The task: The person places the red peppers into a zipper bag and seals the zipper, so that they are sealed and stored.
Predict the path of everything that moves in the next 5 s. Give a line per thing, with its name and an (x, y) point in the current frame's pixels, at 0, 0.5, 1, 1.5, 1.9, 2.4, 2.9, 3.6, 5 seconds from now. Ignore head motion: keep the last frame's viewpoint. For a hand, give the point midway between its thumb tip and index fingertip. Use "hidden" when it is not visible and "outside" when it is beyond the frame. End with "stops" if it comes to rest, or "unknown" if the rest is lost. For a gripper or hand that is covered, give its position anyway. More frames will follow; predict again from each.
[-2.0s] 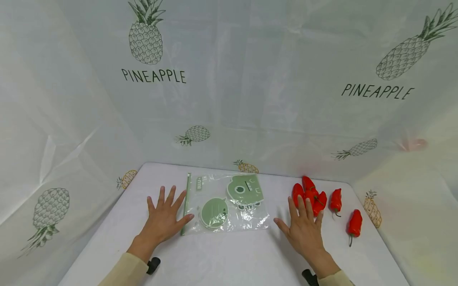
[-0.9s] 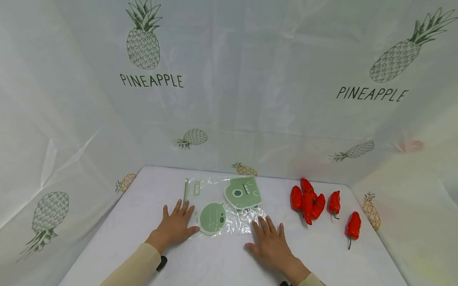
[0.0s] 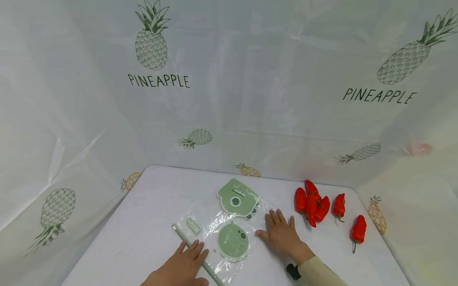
clear zipper bag with green cartoon print: (227, 227) (230, 234) (229, 234) (219, 235) (215, 239) (217, 234) (223, 233) (214, 236) (213, 234)
left hand: (208, 271) (218, 259) (225, 222) (212, 234) (197, 251) (205, 253) (206, 246) (198, 257) (236, 245)
right hand: (263, 228) (258, 230) (242, 270) (252, 268) (259, 250) (258, 246) (255, 254) (248, 240) (266, 228)

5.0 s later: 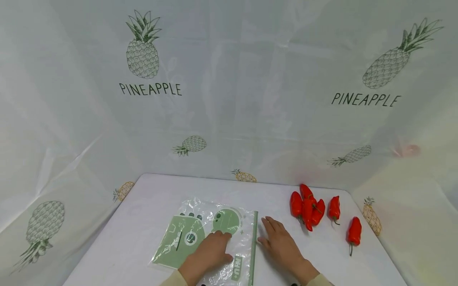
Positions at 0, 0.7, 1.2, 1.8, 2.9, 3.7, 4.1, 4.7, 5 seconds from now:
red pepper with green stem: (354, 232) (354, 232) (354, 232) (355, 225) (350, 218) (351, 219) (349, 220) (335, 219) (327, 222)
left hand: (233, 252) (258, 246) (252, 246) (246, 247) (242, 243) (241, 243) (240, 243) (238, 240) (239, 239)
right hand: (262, 233) (321, 221) (354, 223) (359, 232) (357, 225) (358, 224) (355, 224) (345, 220) (336, 221)

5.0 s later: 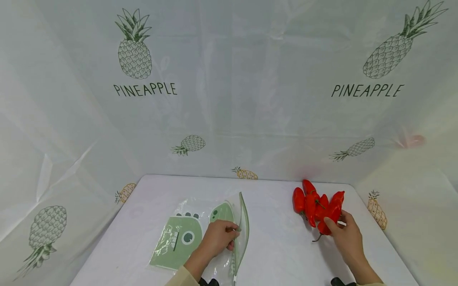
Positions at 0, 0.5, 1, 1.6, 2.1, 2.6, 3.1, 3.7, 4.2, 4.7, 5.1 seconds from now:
clear zipper bag with green cartoon print: (204, 238) (204, 236) (202, 235) (204, 234) (205, 234) (207, 230) (210, 229) (211, 236) stops
red pepper with green stem: (329, 218) (313, 217) (287, 221) (252, 219) (250, 221) (244, 223) (243, 224) (240, 215) (240, 220) stops
left hand: (241, 237) (238, 229) (236, 229) (240, 232) (238, 232) (237, 224) (233, 219) (240, 230) (235, 220) (233, 220) (232, 219)
right hand: (339, 217) (322, 215) (294, 215) (256, 213) (253, 216) (246, 218) (245, 218) (242, 210) (239, 217) stops

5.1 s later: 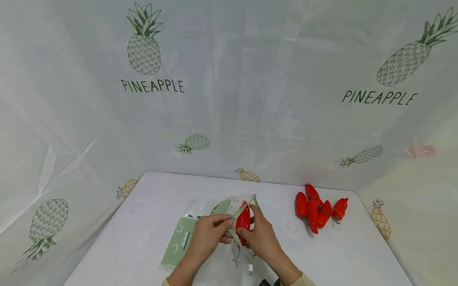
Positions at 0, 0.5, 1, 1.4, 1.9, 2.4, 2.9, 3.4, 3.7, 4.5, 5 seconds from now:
left hand: (235, 221) (235, 222) (237, 225) (237, 228) (237, 229) (236, 231) (235, 232) stops
right hand: (244, 221) (245, 222) (254, 216) (276, 213) (306, 209) (339, 203) (350, 199) (350, 200) (349, 201) (350, 215) (349, 217)

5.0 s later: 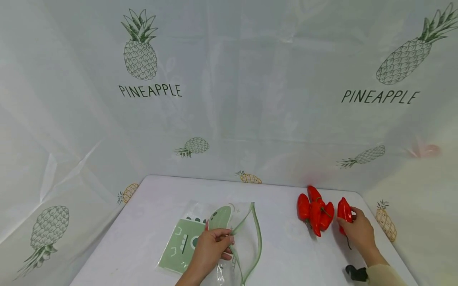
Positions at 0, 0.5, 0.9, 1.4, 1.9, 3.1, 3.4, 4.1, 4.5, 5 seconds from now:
red pepper with green stem: (345, 215) (333, 215) (323, 215) (310, 214) (297, 212) (275, 213) (263, 215) (247, 226) stops
left hand: (235, 240) (236, 239) (235, 236) (235, 230) (235, 229) (238, 230) (239, 230) (241, 227) stops
right hand: (353, 218) (343, 215) (333, 210) (319, 208) (306, 207) (282, 208) (270, 211) (250, 223) stops

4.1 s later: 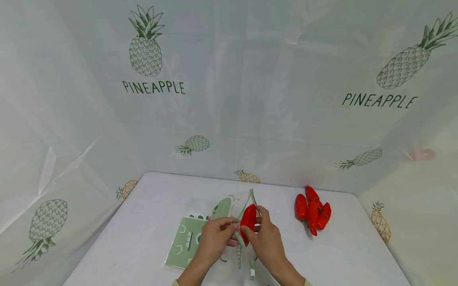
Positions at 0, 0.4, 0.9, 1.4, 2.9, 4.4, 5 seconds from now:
red pepper with green stem: (248, 223) (247, 225) (248, 225) (247, 225) (228, 244) stops
right hand: (250, 221) (248, 222) (248, 222) (248, 222) (252, 221) (324, 210) (335, 215)

